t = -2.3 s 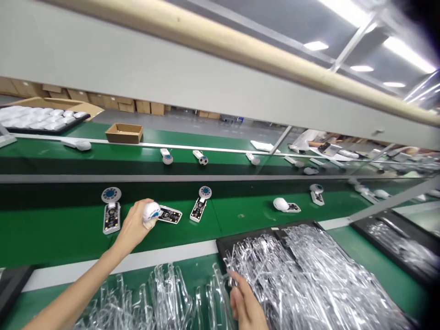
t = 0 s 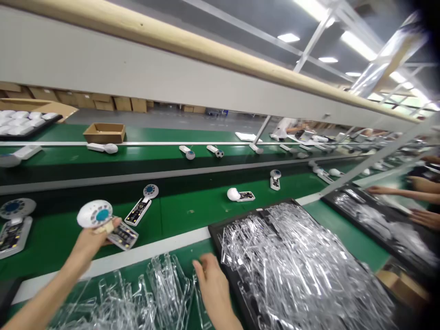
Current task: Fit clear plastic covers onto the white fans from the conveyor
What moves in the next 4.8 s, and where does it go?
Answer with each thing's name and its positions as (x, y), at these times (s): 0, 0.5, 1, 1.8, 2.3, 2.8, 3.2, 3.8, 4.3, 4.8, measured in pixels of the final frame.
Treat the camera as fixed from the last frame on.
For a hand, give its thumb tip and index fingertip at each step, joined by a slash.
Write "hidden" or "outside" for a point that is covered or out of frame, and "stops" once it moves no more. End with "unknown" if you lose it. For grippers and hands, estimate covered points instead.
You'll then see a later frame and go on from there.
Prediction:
white handheld fan: (107, 225) (42, 224) (42, 224) (42, 224) hidden hidden hidden hidden hidden hidden
white handheld fan: (142, 205) (145, 208) (148, 211) (154, 233) (163, 271) (154, 280) (146, 209) (72, 218) stops
white handheld fan: (239, 195) (239, 195) (239, 195) (239, 195) (239, 195) (239, 195) (239, 195) (178, 207) (173, 217) (174, 220)
clear plastic cover: (123, 236) (48, 231) (48, 231) (48, 231) hidden hidden hidden hidden hidden hidden
clear plastic cover: hidden hidden hidden (170, 247) (183, 262) (182, 256) (157, 224) hidden hidden hidden
clear plastic cover: hidden hidden hidden hidden hidden hidden hidden (222, 262) (175, 233) (174, 238)

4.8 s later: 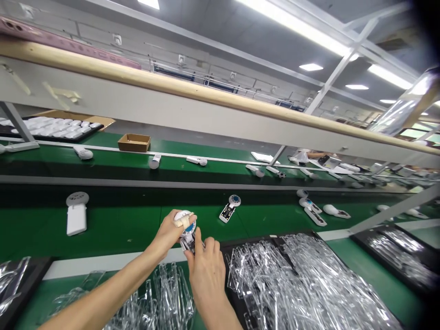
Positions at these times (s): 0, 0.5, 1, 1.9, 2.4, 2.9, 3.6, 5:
white handheld fan: (186, 229) (185, 234) (182, 231) (169, 217) (48, 219) stops
white handheld fan: (230, 208) (230, 208) (230, 208) (230, 208) (230, 208) (204, 202) (189, 225) (158, 228)
clear plastic cover: (189, 242) (191, 247) (194, 245) (175, 232) (47, 227) stops
clear plastic cover: hidden hidden hidden hidden hidden hidden (196, 245) (135, 233)
pile of clear plastic covers: (131, 301) (131, 301) (131, 301) (131, 301) (131, 301) (131, 301) (131, 301) outside
left hand: (197, 214)/(190, 217) (192, 214)/(189, 220) (187, 228)/(192, 226) (173, 217)/(170, 218) (190, 195)/(185, 192) (204, 205)/(197, 196) (195, 221)/(196, 220) outside/(67, 311)
right hand: (189, 250)/(195, 230) (192, 253)/(197, 233) (194, 255)/(198, 231) (200, 258)/(198, 269) unknown

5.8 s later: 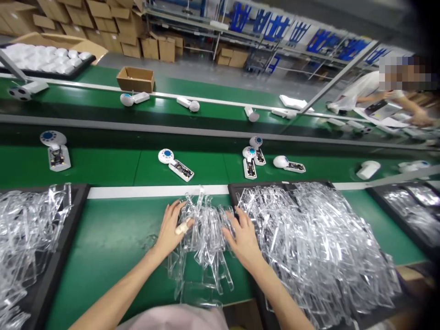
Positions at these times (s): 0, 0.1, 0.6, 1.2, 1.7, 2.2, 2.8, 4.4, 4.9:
white handheld fan: (249, 161) (249, 161) (249, 161) (249, 161) (249, 161) (221, 153) (190, 168) (124, 154) (124, 154)
white handheld fan: (258, 149) (258, 149) (258, 149) (258, 149) (258, 149) (258, 149) (258, 149) (258, 149) (153, 134)
clear plastic cover: hidden hidden hidden hidden hidden (222, 200) (198, 184) (126, 160) (126, 160)
pile of clear plastic covers: (203, 240) (203, 241) (197, 242) (198, 239) (195, 215) stops
left hand: (190, 220)/(186, 204) (190, 219)/(185, 201) (157, 250)/(159, 235) (200, 251)/(195, 254) (220, 146)/(212, 152) (218, 146)/(206, 143) (190, 156)/(188, 154) (180, 135)/(175, 136) (178, 137)/(166, 129)
right hand: (227, 229)/(225, 219) (225, 243)/(222, 238) (205, 299)/(199, 299) (209, 248)/(213, 221) unknown

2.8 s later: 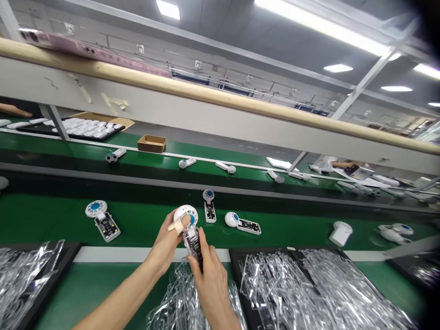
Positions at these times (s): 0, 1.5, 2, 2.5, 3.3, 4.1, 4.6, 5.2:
white handheld fan: (190, 233) (125, 206) stops
white handheld fan: (209, 205) (209, 205) (163, 198) (133, 216) (141, 225) (135, 255) (102, 230) (63, 199)
white handheld fan: (242, 223) (242, 223) (242, 223) (242, 223) (242, 223) (242, 223) (242, 223) (143, 211)
clear plastic cover: (195, 246) (126, 212) stops
clear plastic cover: hidden (199, 258) (194, 262) (185, 267) (162, 246) (156, 265) hidden hidden
left hand: (190, 218)/(188, 214) (181, 190)/(177, 190) (179, 194)/(169, 185) (149, 205)/(149, 201) (152, 220)/(159, 215) (156, 256)/(149, 249) unknown
right hand: (192, 255)/(200, 229) (200, 261)/(201, 264) unknown

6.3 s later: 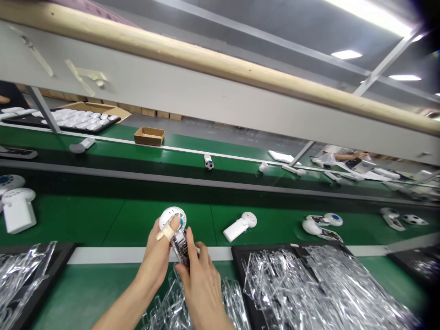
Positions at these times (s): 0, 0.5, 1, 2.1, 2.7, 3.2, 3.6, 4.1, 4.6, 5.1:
white handheld fan: (177, 233) (182, 237) (188, 271) (169, 253) (82, 202) stops
white handheld fan: (240, 225) (240, 225) (240, 225) (240, 225) (240, 225) (210, 217) hidden (209, 248) (212, 268) (164, 194)
clear plastic cover: (182, 248) (193, 251) (206, 255) (199, 258) (92, 206) stops
clear plastic cover: hidden hidden hidden hidden hidden hidden (200, 257) (201, 259) (219, 258) hidden
left hand: (176, 218)/(176, 216) (181, 236)/(175, 220) (207, 258)/(193, 242) (186, 234)/(182, 226) (190, 210)/(182, 196) (195, 219)/(191, 204) (193, 217)/(197, 199) (203, 236)/(202, 225) (229, 262)/(218, 241) (177, 197)/(160, 188)
right hand: (184, 264)/(188, 231) (192, 265)/(192, 232) (224, 229)/(209, 243) (226, 238)/(211, 252) outside/(217, 315) unknown

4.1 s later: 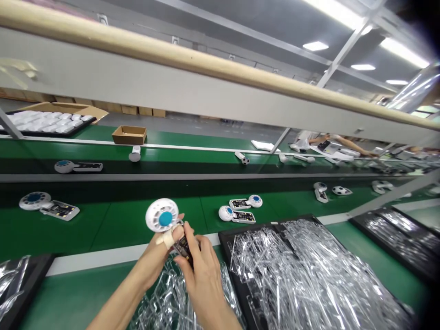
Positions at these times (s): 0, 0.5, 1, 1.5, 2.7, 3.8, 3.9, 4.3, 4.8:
white handheld fan: (169, 226) (181, 247) (145, 190) (90, 220) (90, 220) hidden hidden hidden hidden
white handheld fan: (236, 215) (236, 215) (236, 215) (214, 209) (177, 236) (117, 202) stops
white handheld fan: (246, 203) (246, 203) (246, 203) (246, 203) (246, 203) (179, 207) (178, 209) (185, 214) (181, 211)
clear plastic cover: (183, 244) (200, 241) hidden hidden hidden hidden hidden hidden hidden
clear plastic cover: hidden hidden hidden hidden (195, 234) (121, 209) stops
clear plastic cover: hidden hidden hidden hidden hidden hidden (218, 266) (192, 231) (185, 224)
left hand: (182, 222)/(184, 214) (207, 242)/(198, 226) (161, 192)/(142, 184) (207, 212)/(199, 201) (200, 235)/(191, 221) (196, 214)/(193, 202) (194, 219)/(190, 203) (181, 194)/(178, 192) (189, 198)/(181, 193)
right hand: (182, 253)/(187, 224) (219, 214)/(205, 232) (195, 321)/(201, 309) unknown

